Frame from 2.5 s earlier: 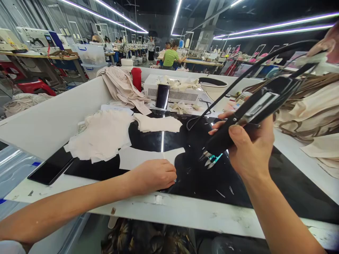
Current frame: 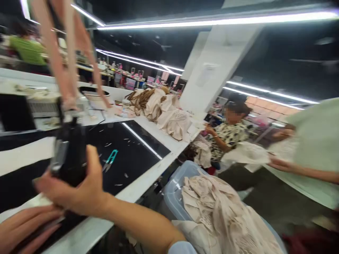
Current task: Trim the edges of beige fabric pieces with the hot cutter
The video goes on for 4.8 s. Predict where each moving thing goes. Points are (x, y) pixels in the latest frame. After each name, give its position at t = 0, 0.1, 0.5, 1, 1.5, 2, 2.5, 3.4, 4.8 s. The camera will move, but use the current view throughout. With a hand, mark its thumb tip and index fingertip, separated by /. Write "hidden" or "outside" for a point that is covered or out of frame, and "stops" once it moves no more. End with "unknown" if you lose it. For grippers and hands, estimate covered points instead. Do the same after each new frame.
black handheld hot cutter: hidden hidden (83, 155) (83, 158) (79, 159) (77, 158) (75, 159) (68, 164) (69, 162)

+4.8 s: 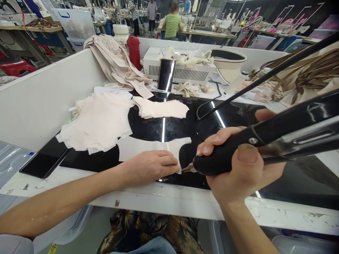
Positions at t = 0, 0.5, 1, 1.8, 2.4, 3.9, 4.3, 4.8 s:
black handheld hot cutter: (273, 140) (273, 139) (324, 134) (320, 116) (323, 116) (337, 123) (322, 126) (333, 129)
single beige fabric piece: (153, 150) (153, 150) (155, 158) (150, 162) stops
left hand: (173, 170)/(181, 170) (174, 170)/(182, 170) (167, 171)/(177, 176) (193, 166)/(199, 163) (195, 166)/(198, 165) (194, 167)/(198, 166) (193, 167)/(199, 165) (180, 166)/(185, 168)
right hand: (235, 140)/(255, 124) (233, 141)/(251, 125) (239, 151)/(268, 117) (263, 121)/(275, 112) (264, 125)/(269, 114) (273, 132)/(282, 113) (260, 133)/(277, 114) (265, 137)/(280, 119)

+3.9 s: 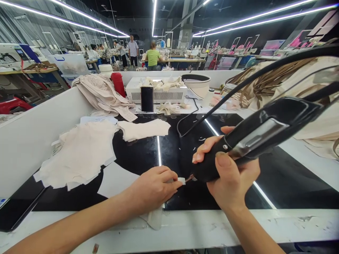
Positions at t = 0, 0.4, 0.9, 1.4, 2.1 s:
black handheld hot cutter: (252, 139) (246, 142) (251, 144) (233, 136) (234, 140)
left hand: (179, 187)/(183, 185) (177, 187)/(184, 184) (165, 188)/(170, 189) (163, 188)/(170, 189) (162, 188)/(170, 189)
right hand: (215, 150)/(223, 132) (208, 151)/(221, 132) (210, 155)/(224, 136) (200, 144)/(213, 128) (202, 146)/(216, 131)

